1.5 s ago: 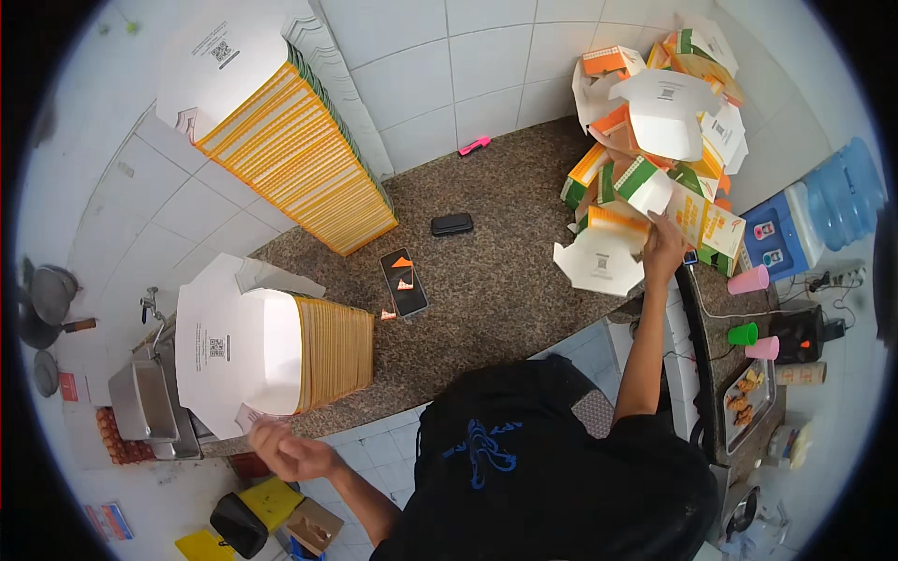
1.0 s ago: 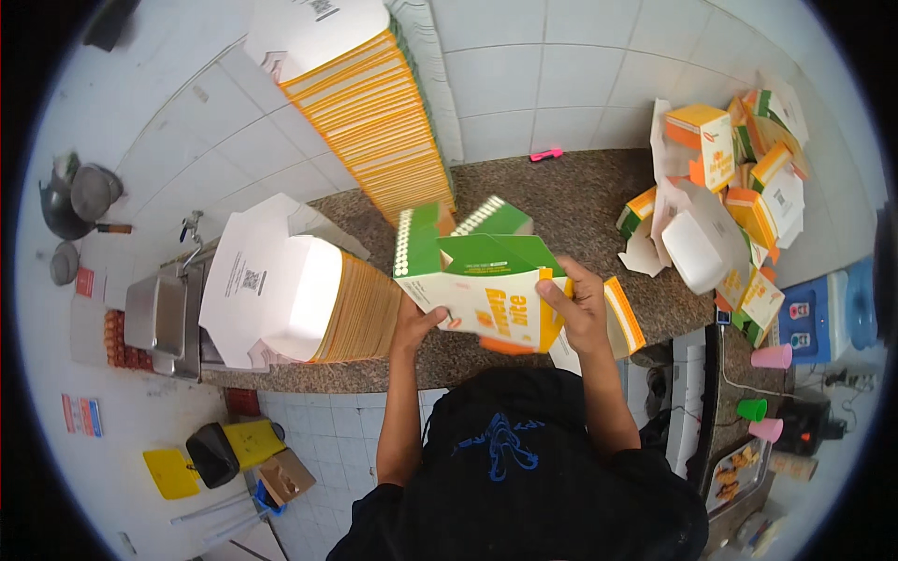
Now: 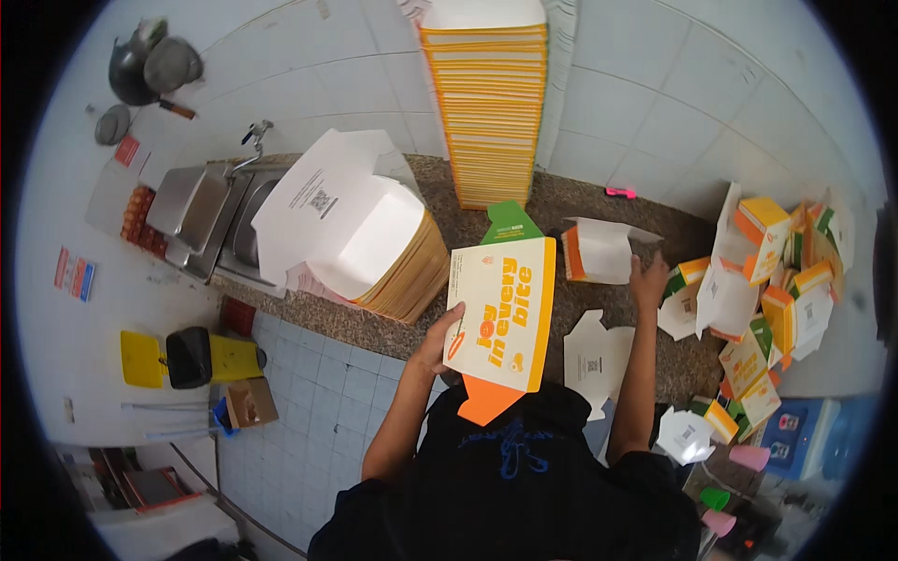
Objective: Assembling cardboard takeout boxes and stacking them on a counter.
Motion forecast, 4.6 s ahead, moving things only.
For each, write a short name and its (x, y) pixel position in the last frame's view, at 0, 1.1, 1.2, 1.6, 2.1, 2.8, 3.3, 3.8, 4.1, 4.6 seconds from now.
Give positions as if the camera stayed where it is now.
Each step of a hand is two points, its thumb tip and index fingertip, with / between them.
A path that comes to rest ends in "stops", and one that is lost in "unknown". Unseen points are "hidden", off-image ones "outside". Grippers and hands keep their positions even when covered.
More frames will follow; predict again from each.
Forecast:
white, orange and green takeout box: (498, 314) (344, 219) (346, 217) (348, 210) (339, 224) (348, 219) (348, 219) hidden hidden hidden
white, orange and green takeout box: (603, 251) (605, 212) (605, 212) (605, 212) (605, 212) (624, 209) (637, 178) (309, 212) (328, 212) (331, 201)
left hand: (460, 305)/(484, 304) (353, 305)/(339, 302) (352, 303)/(339, 302) (348, 299)/(327, 282) (356, 303)/(312, 280) (363, 291)/(364, 284) (357, 312)/(343, 301) (361, 306)/(341, 297) (359, 304)/(343, 300) (357, 299)/(339, 291)
right hand: (630, 260)/(645, 248) (407, 178)/(400, 173) (405, 177)/(400, 171) (331, 292)/(342, 273) (353, 173)/(372, 169) (662, 228)/(663, 230) (625, 227)/(628, 231) (379, 180)/(379, 164) (400, 170)/(391, 164) (330, 281)/(346, 267)

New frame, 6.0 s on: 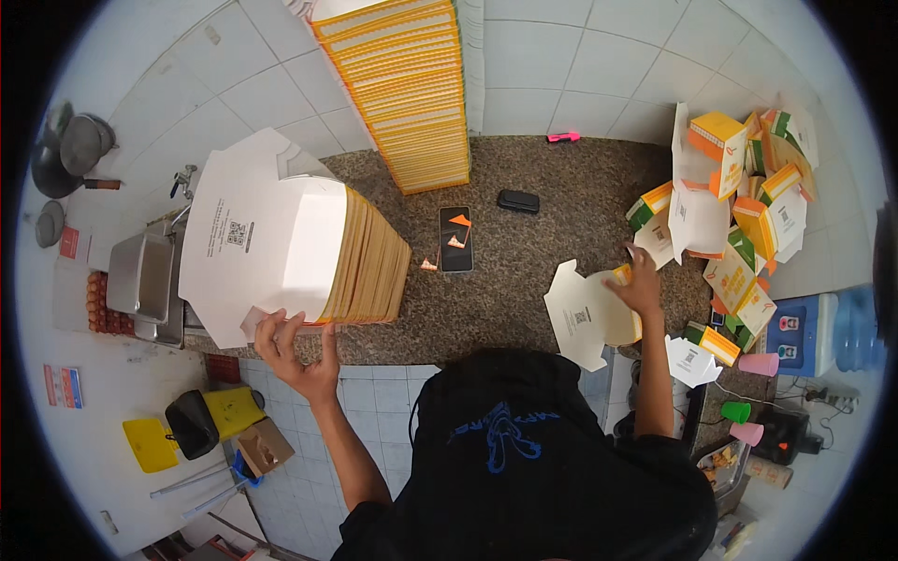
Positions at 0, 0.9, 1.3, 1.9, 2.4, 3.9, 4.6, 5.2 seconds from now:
cream, orange and green takeout box: (596, 311) (235, 239) (251, 243) (252, 243) (261, 225) (265, 181) stops
white, orange and green takeout box: (699, 355) (699, 355) (699, 355) (699, 355) (699, 355) (699, 355) (699, 355) (642, 374)
left hand: (331, 324)/(303, 316) (333, 320)/(304, 313) (318, 323)/(304, 323) (314, 315)/(301, 317) (322, 304)/(291, 296) (235, 255)/(218, 229) (521, 303)/(524, 290) (537, 332)/(522, 324)
right hand: (616, 274)/(631, 246) (317, 173)/(315, 154) (317, 158)/(306, 152) (318, 320)/(326, 297) (286, 306)/(279, 289) (317, 153)/(333, 177) (578, 386)/(574, 382) (576, 370)/(575, 369)

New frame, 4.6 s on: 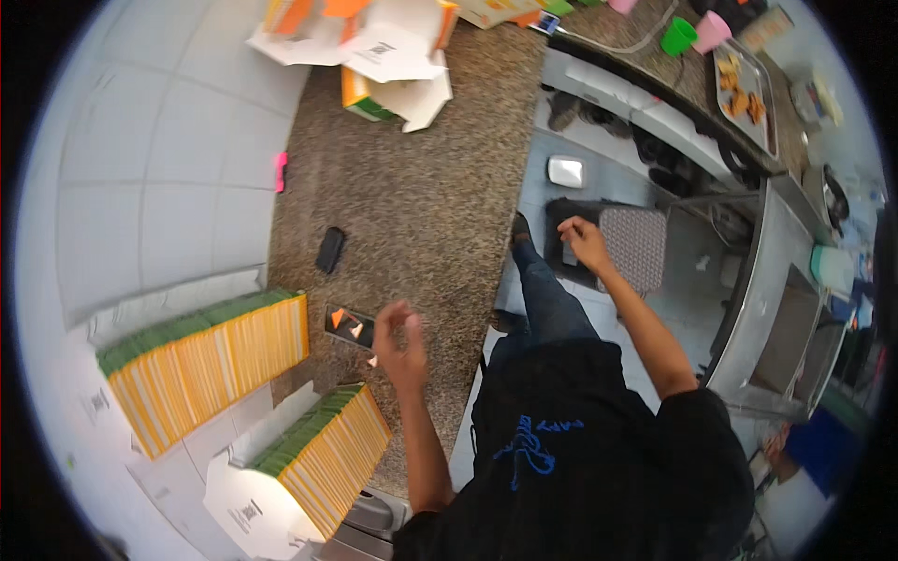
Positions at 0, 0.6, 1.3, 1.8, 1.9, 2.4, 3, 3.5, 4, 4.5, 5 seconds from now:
white, orange and green takeout box: (565, 171) (578, 170) (602, 158) (517, 332) (484, 355) (373, 419) (265, 506) (277, 550) (273, 538) (279, 538) (273, 532)
left hand: (417, 321)/(405, 310) (471, 284)/(458, 295) (494, 275)/(481, 269) (496, 345)/(471, 304) (463, 368)/(441, 331) (355, 521)/(313, 525) (338, 513)/(329, 522) (336, 521)/(336, 525) (335, 506)/(315, 520) (336, 506)/(316, 521) (327, 520)/(319, 520)
right hand: (566, 229)/(560, 231) (561, 192)/(560, 191) (637, 196)/(637, 183) (569, 290)/(570, 297) (525, 323)/(529, 316) (339, 421)/(292, 385) (248, 433)/(233, 416) (309, 529)/(298, 512) (313, 518)/(297, 513) (322, 526)/(313, 514) (228, 452)/(209, 427)

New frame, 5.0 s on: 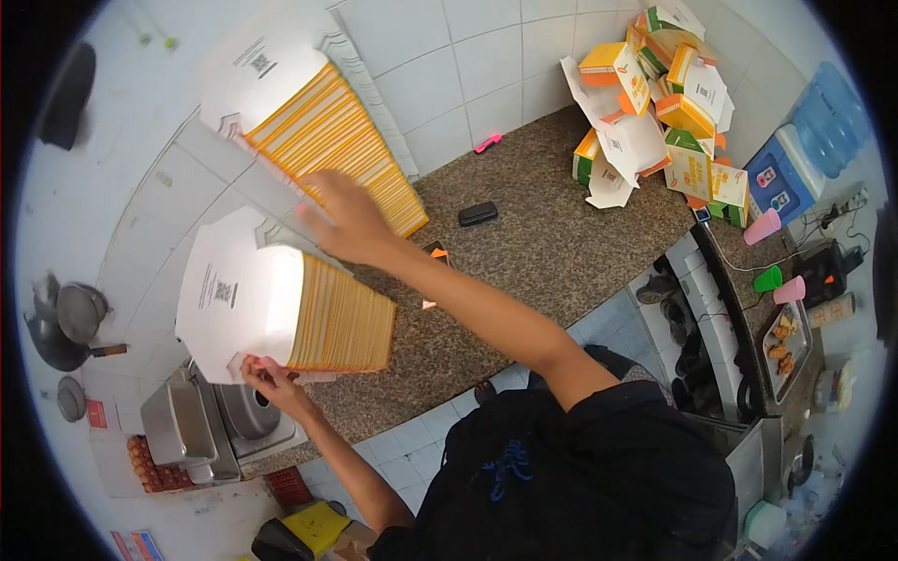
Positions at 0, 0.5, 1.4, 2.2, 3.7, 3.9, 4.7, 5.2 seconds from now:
white, orange and green takeout box: (633, 144) (634, 147) (556, 224) (386, 148) (232, 314) (238, 315) stops
left hand: (267, 358)/(253, 353) (254, 379)/(240, 376) (288, 378)/(277, 370) (314, 377)/(304, 367) (327, 361)/(297, 372) (325, 359)/(298, 370) (327, 366)/(330, 374) (330, 361)/(300, 377)
right hand: (315, 209)/(323, 182) (656, 185)/(650, 173) (552, 275)/(539, 269) (427, 159)/(423, 151) (279, 368)/(275, 355) (292, 374)/(278, 364) (287, 376)/(281, 369) (269, 370)/(273, 350)

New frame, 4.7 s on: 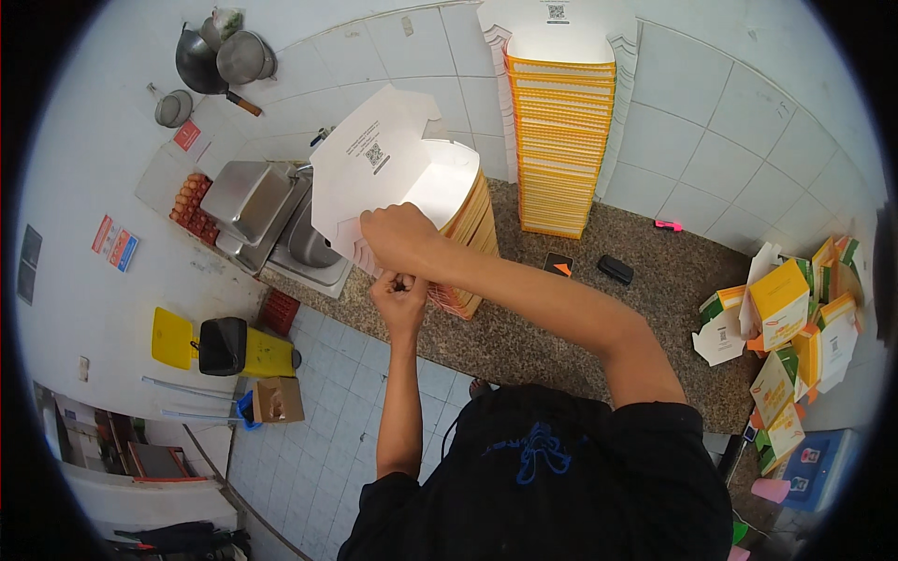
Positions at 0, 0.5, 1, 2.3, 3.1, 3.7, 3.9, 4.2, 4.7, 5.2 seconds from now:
white, orange and green takeout box: (779, 302) (779, 302) (779, 302) (779, 302) (741, 354) (678, 340) (685, 340) (684, 323) (404, 169) (406, 175)
left hand: (420, 267)/(416, 275) (425, 266)/(392, 256) (424, 249)/(401, 228) (393, 255)/(385, 241) (397, 248)/(389, 232) (401, 250)/(391, 237) (406, 250)/(396, 238) (414, 261)/(405, 252) (431, 262)/(409, 248) (431, 253)/(418, 257)
right hand: (385, 247)/(386, 238) (377, 230)/(392, 220) (450, 129)/(461, 152) (785, 275)/(799, 270) (761, 337)/(773, 358) (694, 366)/(697, 359) (677, 373)/(682, 376) (685, 320)/(686, 313) (443, 146)/(447, 133) (425, 184)/(427, 161)

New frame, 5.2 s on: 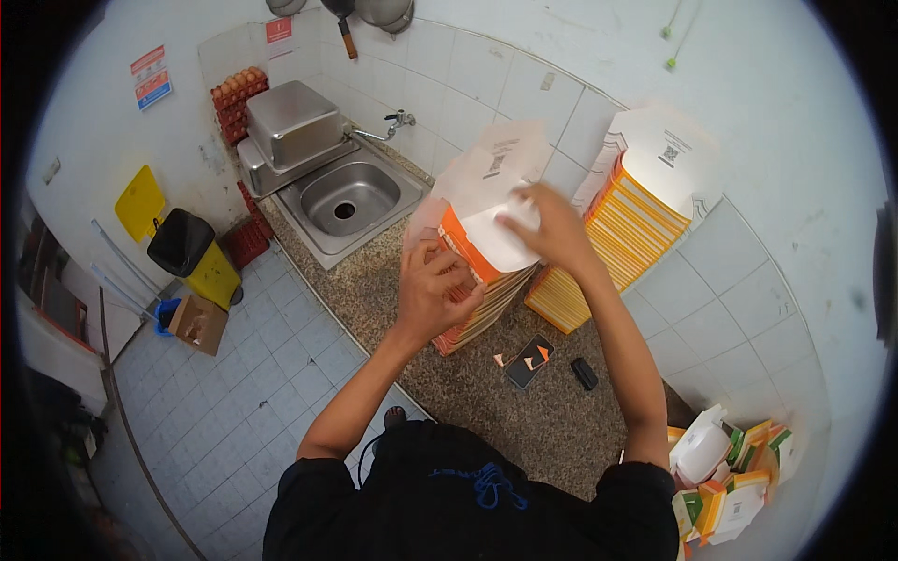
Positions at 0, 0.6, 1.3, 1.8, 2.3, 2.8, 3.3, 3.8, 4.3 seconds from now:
white, orange and green takeout box: (488, 208) (498, 208) (467, 209) (433, 187) (433, 187) (433, 187) (433, 187) (433, 187) hidden
white, orange and green takeout box: (700, 446) (700, 446) (700, 446) (700, 446) (702, 444) (602, 421) (554, 405) (551, 238) (488, 198)
left hand: (481, 288)/(467, 285) (462, 280)/(446, 249) (457, 290)/(435, 260) (431, 277)/(423, 260) (435, 262)/(426, 267) (419, 250)/(413, 255) (447, 268)/(446, 254) (463, 290)/(459, 274) (476, 287)/(463, 276)
right hand: (506, 227)/(515, 208) (461, 257)/(467, 241) (524, 184)/(544, 179) (665, 445)/(675, 450) (684, 438)/(691, 445) (605, 420)/(605, 426) (585, 399)/(591, 394) (586, 251)/(589, 239) (534, 204)/(536, 196)

